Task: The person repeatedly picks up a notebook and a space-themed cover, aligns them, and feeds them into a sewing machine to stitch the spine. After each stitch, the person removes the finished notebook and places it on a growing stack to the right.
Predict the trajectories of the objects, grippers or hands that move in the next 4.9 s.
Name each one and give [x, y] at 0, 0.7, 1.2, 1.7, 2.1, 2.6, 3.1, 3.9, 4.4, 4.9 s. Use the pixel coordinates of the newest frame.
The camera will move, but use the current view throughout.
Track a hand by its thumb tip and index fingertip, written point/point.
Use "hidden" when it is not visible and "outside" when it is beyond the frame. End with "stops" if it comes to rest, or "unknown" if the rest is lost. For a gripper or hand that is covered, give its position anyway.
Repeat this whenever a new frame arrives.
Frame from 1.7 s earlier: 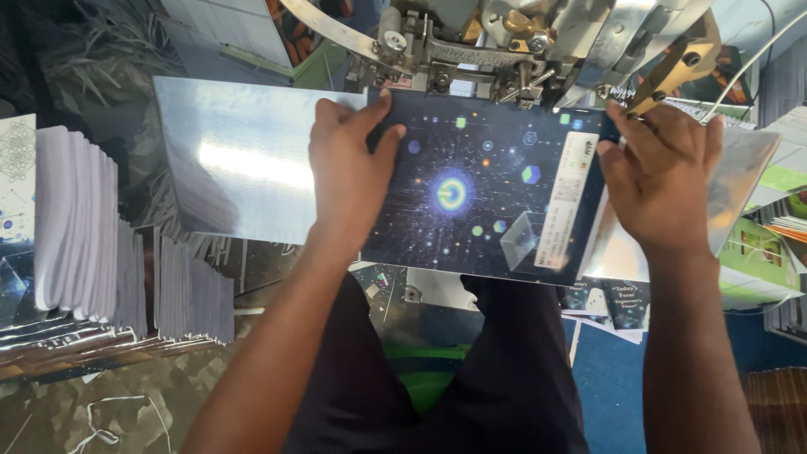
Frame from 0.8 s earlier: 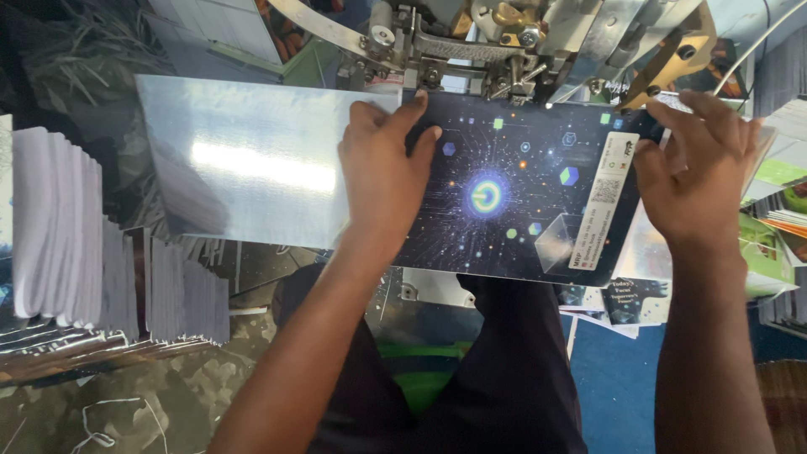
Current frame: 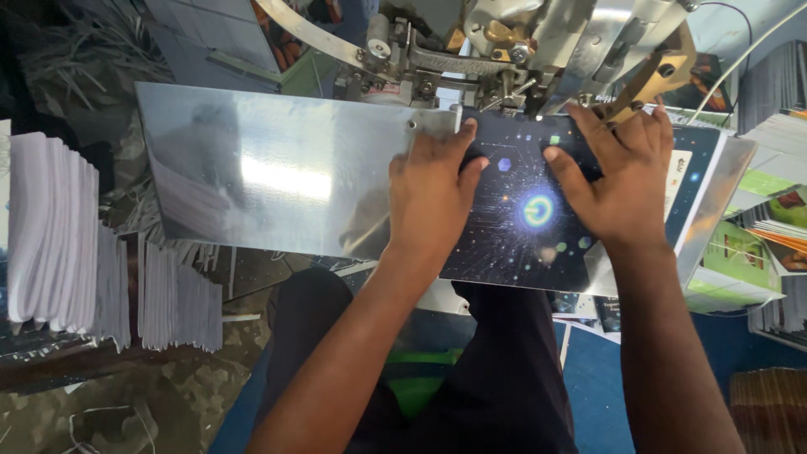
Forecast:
notebook with space-themed cover: [571, 204] [569, 201] [594, 196] [603, 200] [614, 191] [610, 189] [609, 192] outside hidden outside
left hand: [483, 164]/[470, 121] [495, 167]/[484, 126] [498, 165]/[489, 123] [491, 177]/[486, 124] [492, 176]/[487, 119] [493, 171]/[488, 118] [496, 181]/[493, 122] [712, 254]/[647, 246] outside [709, 178]/[710, 183]
right hand: [546, 155]/[573, 115] [564, 160]/[588, 124] [570, 159]/[594, 120] [595, 189]/[611, 119] [599, 184]/[598, 120] [597, 184]/[605, 135] [602, 185]/[613, 144] [749, 201]/[783, 164] outside outside

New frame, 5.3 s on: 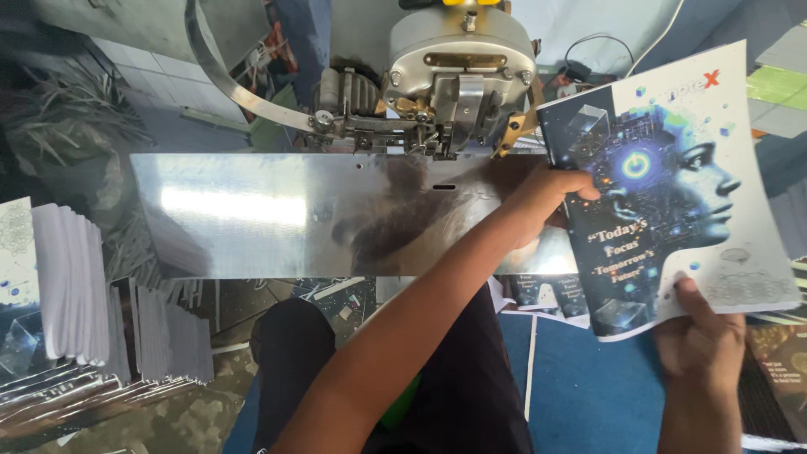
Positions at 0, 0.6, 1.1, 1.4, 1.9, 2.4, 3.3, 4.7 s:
notebook with space-themed cover: [662, 192] [697, 244] [646, 231] [556, 287] stops
notebook with space-themed cover: [18, 290] [18, 290] [18, 290] [18, 290] [18, 290] [18, 290] [18, 290] outside
left hand: [594, 189]/[596, 191] [538, 196]/[540, 190] [535, 198]/[538, 198] [537, 197]/[540, 199] [536, 200]/[540, 198] [499, 208]/[504, 187] [307, 235]/[292, 193] [67, 381]/[27, 348]
right hand: [680, 285]/[700, 251] [707, 298]/[738, 278] [658, 274]/[654, 288] [640, 283]/[629, 301] [681, 196]/[676, 200] [569, 178]/[581, 160] [381, 200]/[378, 167] [364, 200]/[361, 167]

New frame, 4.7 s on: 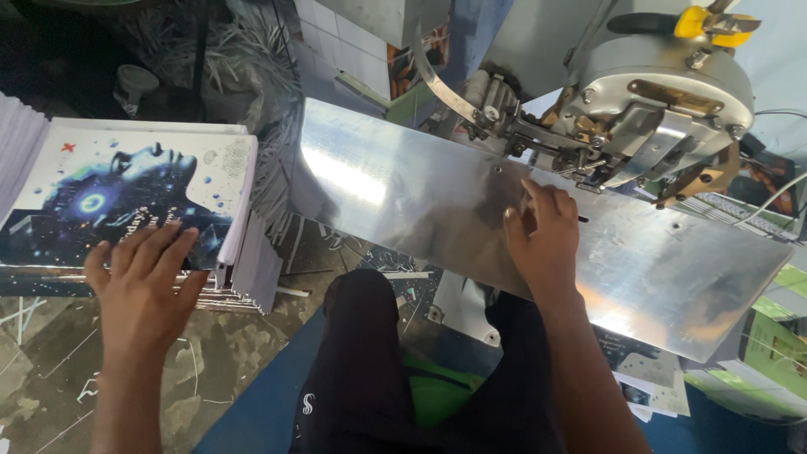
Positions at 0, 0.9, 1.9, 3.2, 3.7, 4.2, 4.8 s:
notebook with space-themed cover: [132, 198] [176, 231] [203, 221] [246, 165] [271, 158] [258, 138] [298, 139]
left hand: [202, 275]/[188, 235] [267, 290]/[247, 251] [214, 170]/[197, 154] [110, 206]/[115, 143] [162, 135]/[151, 95] [137, 93]/[119, 57] [199, 60]/[195, 30]
right hand: [510, 213]/[523, 182] [273, 239]/[270, 227] [297, 233]/[299, 202] [383, 202]/[368, 207] [439, 169]/[402, 193] [423, 202]/[406, 190] [414, 182]/[407, 171]

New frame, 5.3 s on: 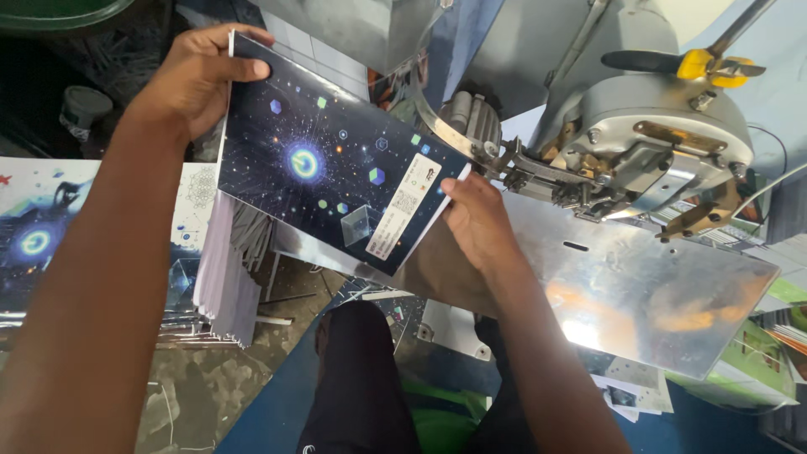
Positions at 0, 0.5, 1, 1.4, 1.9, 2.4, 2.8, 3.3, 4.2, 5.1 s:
notebook with space-themed cover: [333, 166] [331, 161] [327, 197] [334, 212] [334, 203] [355, 217] [366, 223] [363, 222] [407, 233] [489, 256]
left hand: [265, 72]/[271, 42] [265, 63]/[275, 40] [246, 105]/[254, 84] [255, 126]/[261, 104] [279, 125]/[282, 105] [307, 143]/[286, 129] [312, 148]/[287, 140] [308, 149]/[286, 141] [352, 162]/[333, 133] [430, 183]/[412, 156]
right hand: [450, 186]/[440, 170] [449, 181]/[441, 166] [454, 186]/[445, 164] [457, 189]/[447, 164] [441, 192]/[434, 197] [450, 193]/[464, 228] [452, 197]/[465, 227] [449, 196]/[459, 221] [496, 209]/[508, 242] [582, 232]/[607, 249]

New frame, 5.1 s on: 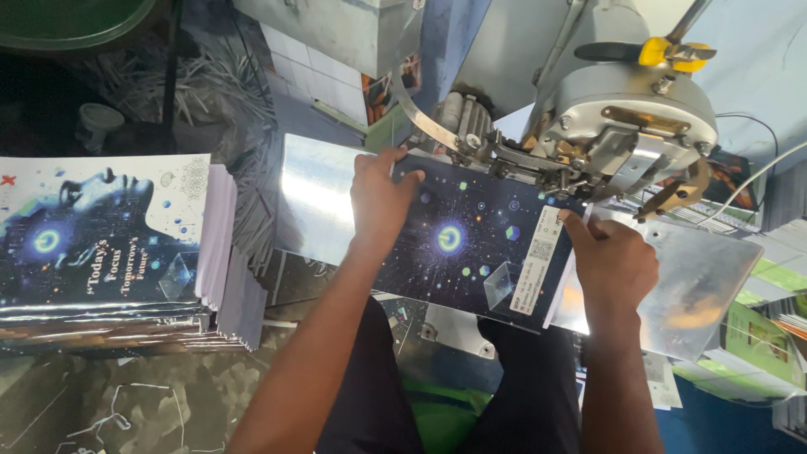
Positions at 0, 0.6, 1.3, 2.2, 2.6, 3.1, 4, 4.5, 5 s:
notebook with space-themed cover: [477, 242] [487, 245] [492, 248] [535, 263] [552, 267] [554, 268] [598, 275] [617, 280] [627, 282]
left hand: [419, 175]/[401, 149] [434, 179]/[416, 152] [439, 182]/[419, 151] [470, 220]/[467, 180] [488, 224]/[486, 185] [491, 225]/[489, 186] [518, 237]/[526, 197] [530, 242]/[542, 207] [541, 244]/[553, 209]
right hand: [564, 217]/[589, 233] [576, 226]/[602, 202] [584, 230]/[603, 208] [630, 247]/[650, 233] [651, 248]/[670, 232] [652, 250]/[673, 233] [575, 228]/[608, 202] [593, 235]/[631, 208] [603, 237]/[639, 207]

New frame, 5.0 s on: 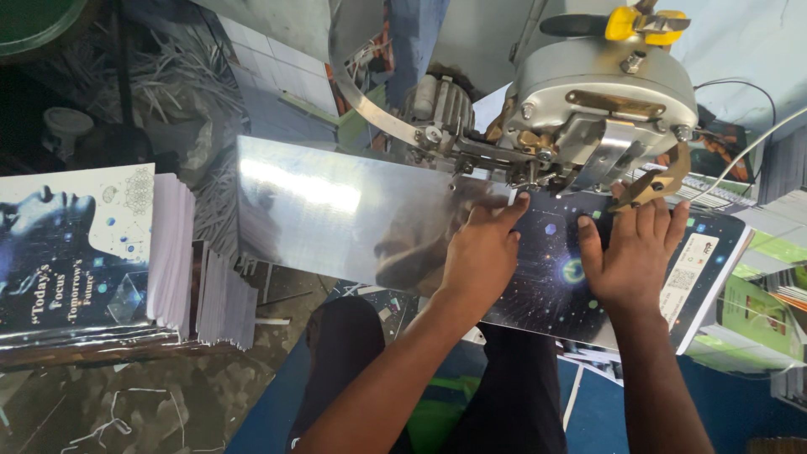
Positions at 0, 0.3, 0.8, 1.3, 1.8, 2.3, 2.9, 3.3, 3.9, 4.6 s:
notebook with space-themed cover: [608, 271] [613, 274] [613, 275] [628, 277] [706, 287] outside outside [742, 294] [729, 317] outside
left hand: [516, 236]/[526, 197] [520, 237]/[531, 198] [522, 239]/[533, 198] [538, 254]/[549, 206] [676, 335]/[629, 280] outside/[774, 365] [725, 291]/[732, 289] [665, 284]/[671, 278] [662, 290]/[659, 284] [640, 264]/[620, 268]
right hand: [581, 224]/[621, 188] [588, 224]/[626, 190] [601, 235]/[623, 200] [655, 263]/[662, 199] [749, 295]/[773, 249] outside [771, 397]/outside [754, 396]/[723, 367] [717, 397]/[723, 371] outside

